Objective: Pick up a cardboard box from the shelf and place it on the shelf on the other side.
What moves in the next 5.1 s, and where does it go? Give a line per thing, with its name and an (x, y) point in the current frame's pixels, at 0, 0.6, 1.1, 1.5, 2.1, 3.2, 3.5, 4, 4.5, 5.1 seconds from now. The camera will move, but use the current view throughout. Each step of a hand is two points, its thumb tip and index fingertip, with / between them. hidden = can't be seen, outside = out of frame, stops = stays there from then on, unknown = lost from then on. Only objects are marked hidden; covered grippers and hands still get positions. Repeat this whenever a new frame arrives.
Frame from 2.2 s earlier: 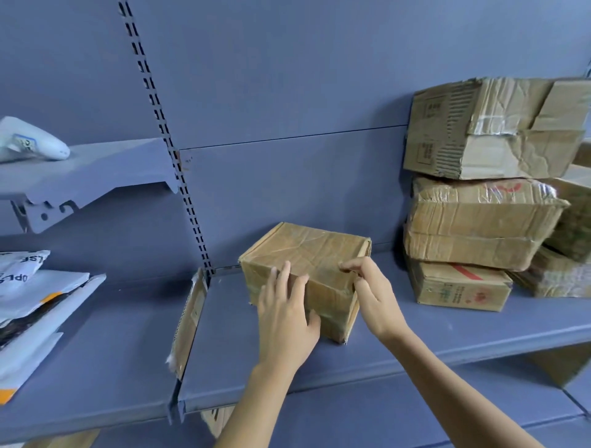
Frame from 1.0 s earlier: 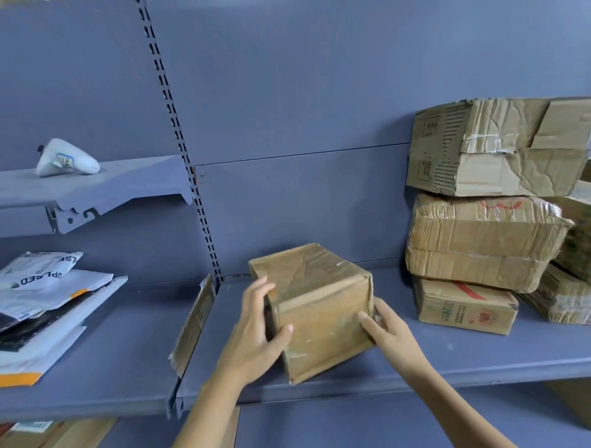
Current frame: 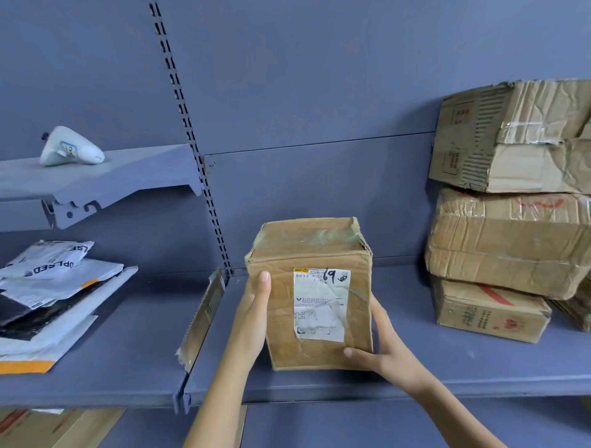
brown cardboard box with white label marked 69: (311, 296) (302, 300) (340, 305) (355, 343) (317, 313) (455, 341) (588, 399) outside hidden outside
left hand: (267, 269)/(275, 256) (222, 287)/(238, 290) (281, 287)/(266, 231) (353, 342)/(336, 223) (289, 285)/(281, 253) (362, 298)/(377, 296) (454, 331)/(469, 325) outside outside outside
right hand: (341, 350)/(356, 288) (354, 313)/(365, 254) (391, 277)/(403, 188) (324, 306)/(319, 195) (357, 351)/(359, 281) (506, 386)/(507, 329) outside outside unknown

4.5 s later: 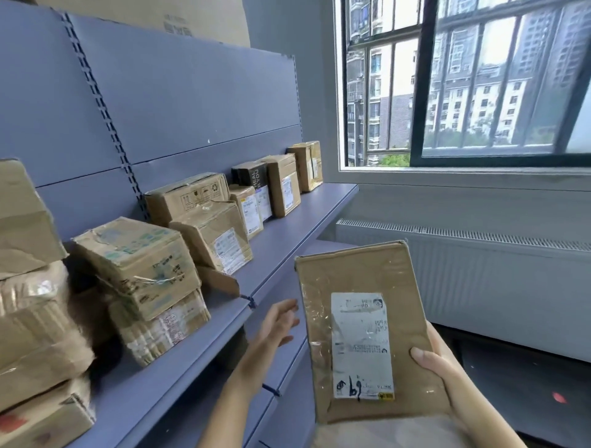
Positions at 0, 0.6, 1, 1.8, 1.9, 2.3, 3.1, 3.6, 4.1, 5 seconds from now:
brown cardboard box with white label marked 69: (369, 334) (374, 254) (334, 235) (307, 222) (306, 218) (304, 203) (251, 192) (268, 214) (264, 208) (246, 227)
left hand: (297, 315)/(302, 302) (320, 207)/(323, 212) (301, 203)/(300, 202) (292, 220)/(284, 221) (291, 219)/(281, 219) (311, 168)/(273, 147) (274, 174)/(248, 181) (288, 183)/(271, 166) (270, 145)/(249, 133) (255, 203)/(240, 189)
right hand: (409, 360)/(393, 313) (396, 246)/(390, 227) (356, 221)/(351, 210) (342, 196)/(323, 191) (339, 192)/(321, 183) (316, 178)/(291, 171) (306, 147)/(288, 132) (301, 187)/(274, 151) (303, 184)/(285, 162) (277, 219)/(268, 198)

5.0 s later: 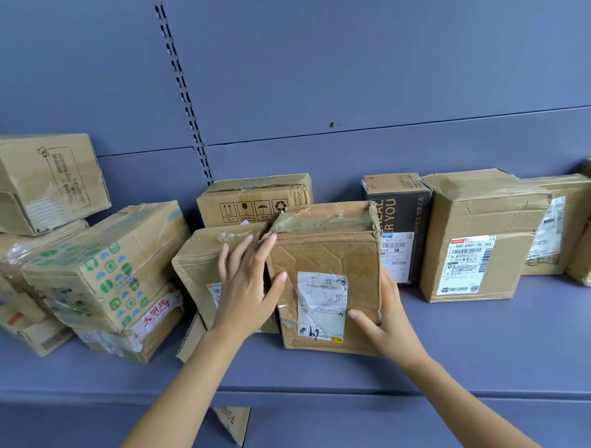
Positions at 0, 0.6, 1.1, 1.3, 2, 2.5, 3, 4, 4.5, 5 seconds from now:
creased cardboard box with loose flaps and red lettering: (48, 183) (48, 183) (48, 183) (48, 183) (48, 183) (48, 183) (48, 183) (28, 186) outside outside
left hand: (282, 269)/(270, 233) (282, 267)/(271, 235) (279, 273)/(268, 238) (272, 287)/(256, 245) (96, 374)/(43, 331) outside outside outside outside outside
right hand: (347, 310)/(368, 261) (351, 305)/(369, 265) (345, 314)/(380, 269) (344, 323)/(379, 278) (200, 365)/(209, 327) (53, 360)/(63, 321) outside (1, 206)/(40, 178) outside outside

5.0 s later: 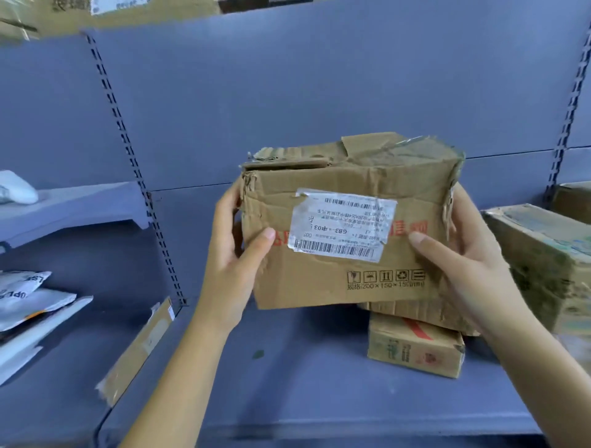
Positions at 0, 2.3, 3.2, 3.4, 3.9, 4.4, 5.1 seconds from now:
creased cardboard box with loose flaps and red lettering: (349, 226) (274, 294) (309, 354) (314, 366) (372, 406) outside hidden
left hand: (275, 228)/(256, 176) (310, 375)/(322, 364) (248, 399)/(243, 365) (250, 402)/(243, 364) outside/(292, 419) outside unknown
right hand: (410, 237)/(421, 177) (359, 337)/(308, 311) (371, 364)/(349, 336) (378, 376)/(360, 344) outside/(441, 395) unknown

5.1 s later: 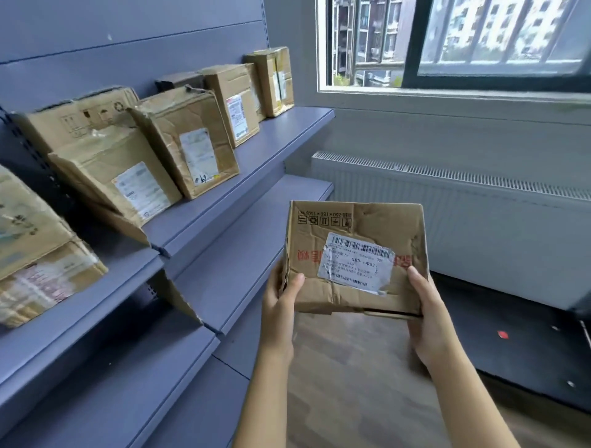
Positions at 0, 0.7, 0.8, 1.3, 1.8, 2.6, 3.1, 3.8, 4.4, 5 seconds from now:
creased cardboard box with loose flaps and red lettering: (356, 259) (352, 168) (362, 152) (361, 119) (318, 83) (293, 83) (273, 95) (256, 102) (253, 110) (251, 110)
left hand: (304, 275)/(299, 254) (316, 186)/(314, 173) (326, 172)/(323, 160) (334, 137)/(322, 129) (298, 106)/(284, 96) (277, 112)/(264, 101) (261, 125)/(243, 119) (247, 142)/(234, 134) (243, 149)/(237, 142) (256, 155)/(243, 137)
right hand: (404, 267)/(396, 249) (385, 179)/(379, 170) (393, 161)/(386, 152) (394, 124)/(374, 126) (346, 83)/(331, 90) (311, 86)/(298, 89) (285, 104)/(272, 100) (275, 119)/(267, 110) (273, 125)/(265, 117) (268, 141)/(259, 134)

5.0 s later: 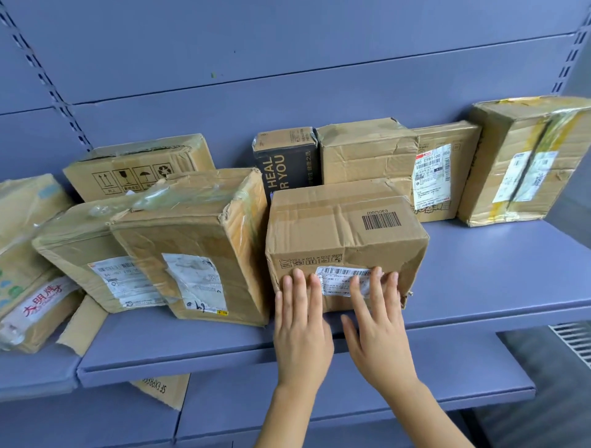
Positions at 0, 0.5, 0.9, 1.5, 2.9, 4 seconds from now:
creased cardboard box with loose flaps and red lettering: (344, 245) (349, 257) (349, 257) hidden hidden hidden
left hand: (313, 315)/(309, 276) (305, 361)/(293, 308) outside outside outside outside
right hand: (349, 309)/(356, 278) (328, 350)/(344, 304) outside/(238, 388) outside outside outside

